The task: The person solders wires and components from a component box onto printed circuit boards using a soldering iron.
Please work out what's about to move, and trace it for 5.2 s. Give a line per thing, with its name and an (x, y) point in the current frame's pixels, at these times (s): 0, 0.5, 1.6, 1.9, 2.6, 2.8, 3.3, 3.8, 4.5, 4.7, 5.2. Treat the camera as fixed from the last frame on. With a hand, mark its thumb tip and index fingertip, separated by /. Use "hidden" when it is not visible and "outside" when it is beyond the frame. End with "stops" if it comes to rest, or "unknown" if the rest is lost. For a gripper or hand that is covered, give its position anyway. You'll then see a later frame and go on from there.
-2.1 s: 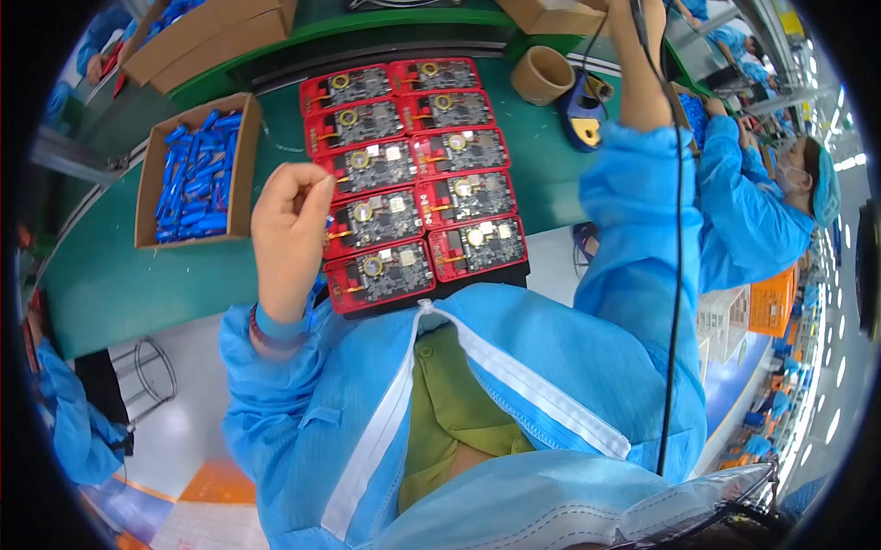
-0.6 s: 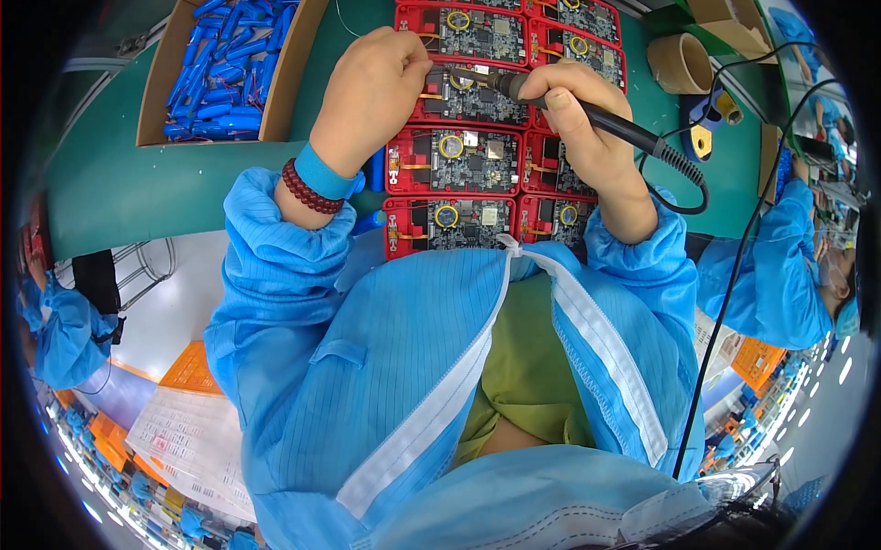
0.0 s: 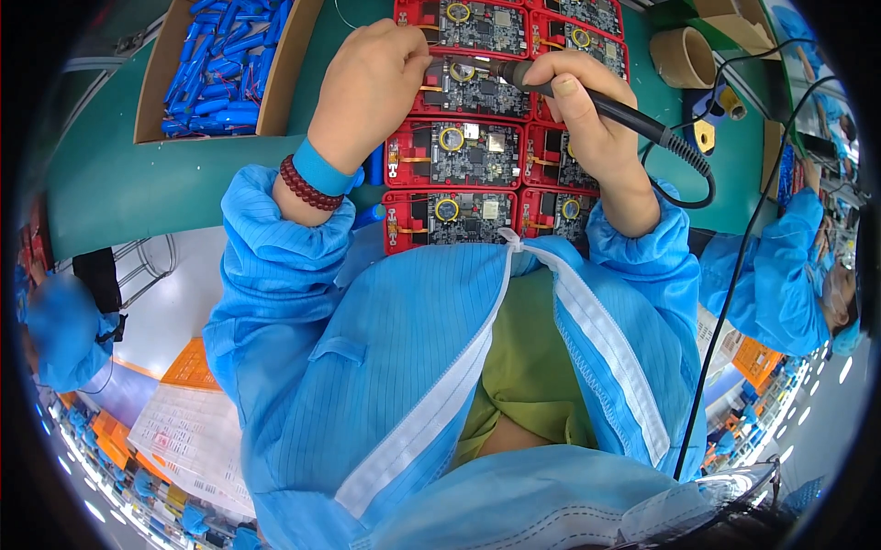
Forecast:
black soldering iron: (567, 91) (579, 96) (662, 130) (654, 137) (654, 143) (654, 145) (667, 156) (608, 172) (596, 167) (640, 184) (797, 44)
left hand: (421, 57)/(416, 56) (423, 59)/(420, 55) (232, 73)/(235, 50) (243, 63)/(247, 43) (245, 69)/(253, 55) (241, 67)/(244, 58) (229, 58)/(243, 53) (521, 150)/(524, 149) (537, 163)/(536, 166) (543, 163)/(544, 166) (404, 42)/(404, 51)
right hand: (550, 80)/(532, 77) (568, 91)/(548, 81) (696, 185)/(662, 130) (686, 192)/(653, 136) unknown

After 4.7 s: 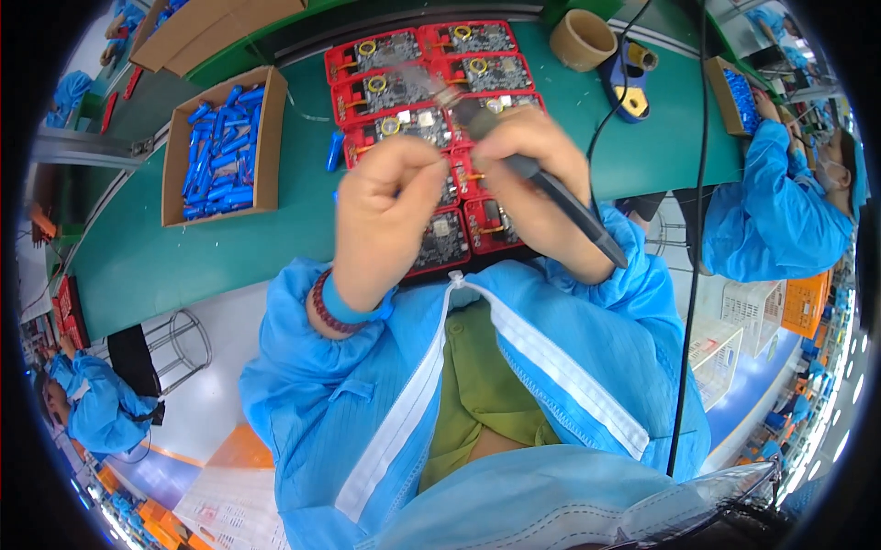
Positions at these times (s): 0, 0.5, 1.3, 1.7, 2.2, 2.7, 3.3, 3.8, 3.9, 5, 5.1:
black soldering iron: (507, 150) outside (446, 60) (442, 62) (439, 63) (440, 60) (435, 63) (463, 54) (472, 54) (504, 74) (477, 81)
blue battery with wire leads: hidden hidden (325, 188) (328, 189) (330, 190) (328, 189) (332, 186) (333, 184) (333, 183) (321, 118) (321, 118)
blue battery with wire leads: hidden hidden hidden hidden hidden hidden hidden hidden hidden (241, 130) (282, 146)
left hand: (430, 169)/(432, 171) (331, 122)/(334, 129) (350, 86)/(346, 93) (354, 88)/(347, 92) (353, 86)/(346, 90) (353, 89)/(348, 93) (354, 89)/(349, 92) (355, 88)/(348, 92) (353, 89)/(347, 92) (226, 135)/(232, 115) (265, 144)/(274, 118)
right hand: (481, 169)/(484, 147) outside (423, 54)/(416, 66) (420, 57)/(414, 68) (415, 59)/(410, 71) (421, 52)/(412, 66) (414, 57)/(407, 69) (460, 44)/(440, 53) (471, 44)/(448, 49) (529, 77)/(497, 68) (480, 91)/(454, 79)

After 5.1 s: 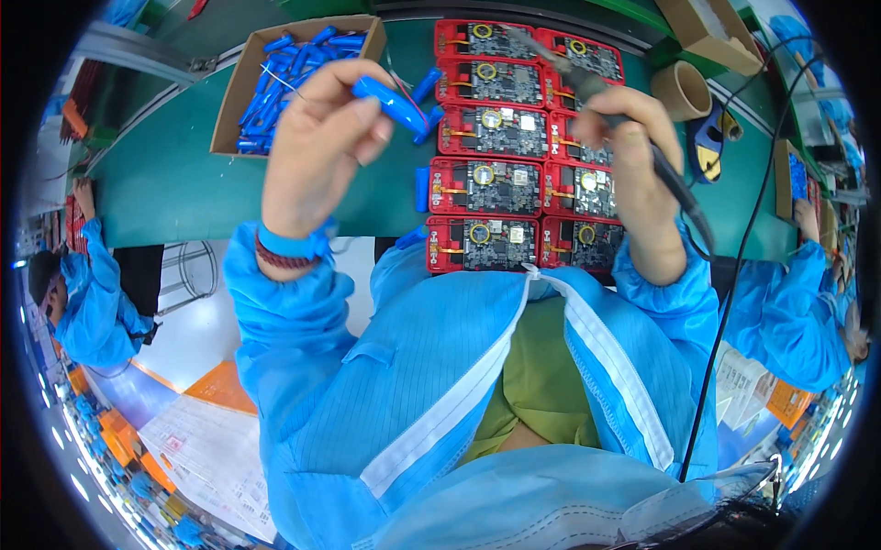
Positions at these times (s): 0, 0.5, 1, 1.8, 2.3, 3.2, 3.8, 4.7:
black soldering iron: (617, 114) (566, 127) (562, 143) (568, 158) (562, 164) (773, 96) (717, 65) (560, 26)
blue battery with wire leads: (391, 106) (492, 151) (481, 148) (469, 173) hidden hidden (415, 115) (409, 118)
thin silver solder wire: (285, 82) (375, 126) (370, 131) (422, 166) hidden hidden (461, 9) (459, 12)
left hand: (373, 99)/(389, 74) (478, 152)/(487, 119) (469, 147)/(479, 118) (507, 156)/(507, 163) (516, 159)/(518, 155) (445, 58)/(448, 66) (449, 15)/(441, 19) (451, 23)/(447, 25)
right hand: (618, 126)/(593, 102) (521, 149)/(521, 101) (517, 151)/(517, 119) (533, 160)/(531, 133) (543, 177)/(536, 152) (743, 63)/(753, 57) (731, 61)/(700, 49) (535, 12)/(521, 24)

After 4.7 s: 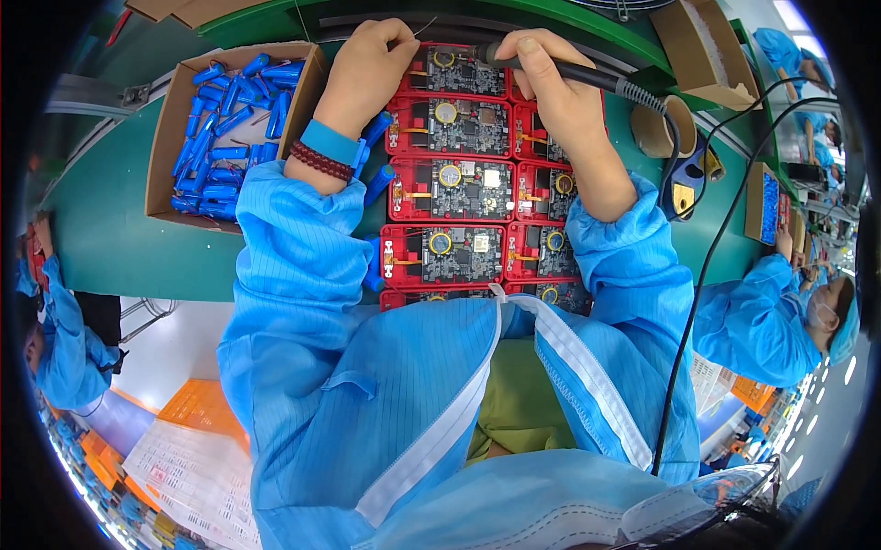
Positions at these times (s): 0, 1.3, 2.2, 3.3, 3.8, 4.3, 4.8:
black soldering iron: (548, 65) (544, 63) (546, 67) (541, 70) (561, 70) (695, 195) (702, 241)
blue battery with wire leads: (359, 157) (361, 157) (366, 157) (367, 157) (366, 156) (366, 118) (367, 75)
left hand: (413, 42)/(407, 43) (408, 47)/(402, 47) (411, 47)/(406, 46) (413, 46)/(408, 46) (414, 45)/(407, 47) (425, 38)/(412, 33) (232, 108)/(236, 100)
right hand: (519, 46)/(498, 56) (520, 39)/(501, 52) (521, 43)/(504, 55) (516, 48)/(499, 61) (541, 46)/(520, 53) (736, 220)/(700, 179) (734, 267)/(701, 227)

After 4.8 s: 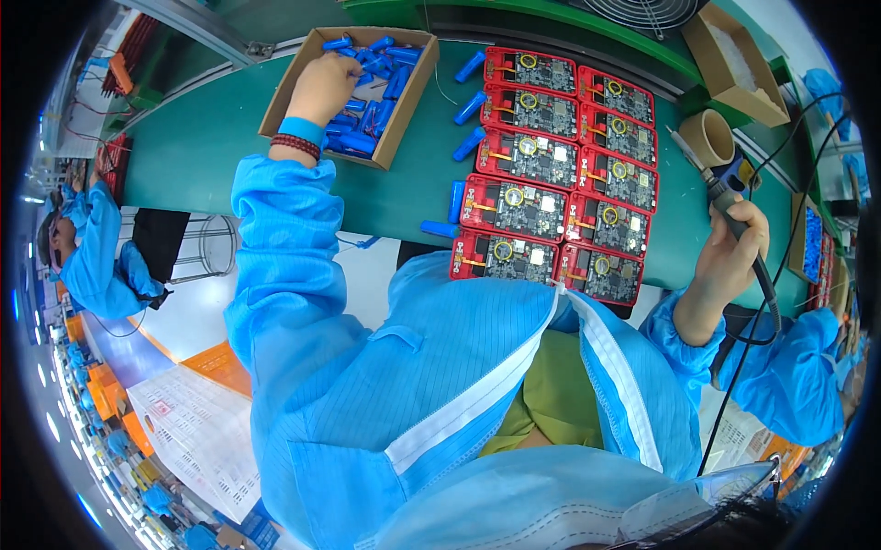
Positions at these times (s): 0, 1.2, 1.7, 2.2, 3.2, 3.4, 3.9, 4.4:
black soldering iron: (732, 213) (654, 219) (646, 227) (643, 247) (642, 239) (630, 239) (757, 196) (794, 201)
blue battery with wire leads: hidden (613, 212) (595, 256) (573, 278) (567, 233) (559, 237) (541, 247) (524, 256)
left hand: (353, 74)/(357, 70) (591, 217)/(602, 194) (589, 215)/(592, 211) (596, 242)/(603, 238) (586, 233)/(586, 228) (589, 229)/(594, 223) (556, 166)/(552, 169) (571, 203)/(565, 207)
right hand: (761, 233)/(732, 204) (620, 224)/(645, 195) (611, 228)/(631, 201) (614, 250)/(631, 242) (617, 231)/(643, 212) (611, 245)/(621, 225) (744, 176)/(753, 168) (781, 160)/(781, 148)

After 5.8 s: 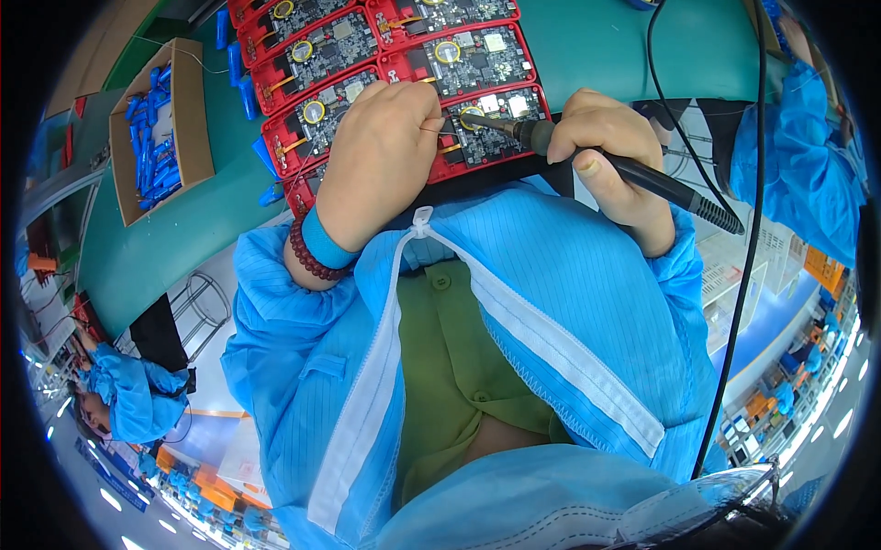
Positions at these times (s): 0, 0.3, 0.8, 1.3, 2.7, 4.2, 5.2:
black soldering iron: (599, 155) (597, 155) (604, 149) (595, 143) (664, 28) (627, 43) (527, 60)
thin silver solder wire: (435, 120) (435, 117) (438, 128) (435, 133) hidden (146, 127) (361, 112)
left hand: (435, 118)/(425, 120) (435, 117)/(425, 119) (434, 115)/(423, 119) (437, 114)/(428, 116) (145, 151)/(164, 148) (209, 79)/(223, 64) (437, 97)/(437, 86)
right hand: (567, 165)/(561, 157) (565, 166)/(559, 158) (575, 158)/(564, 145) (566, 153)/(556, 141) (718, 40)/(666, 6) (625, 102)/(620, 45) (473, 90)/(469, 45)

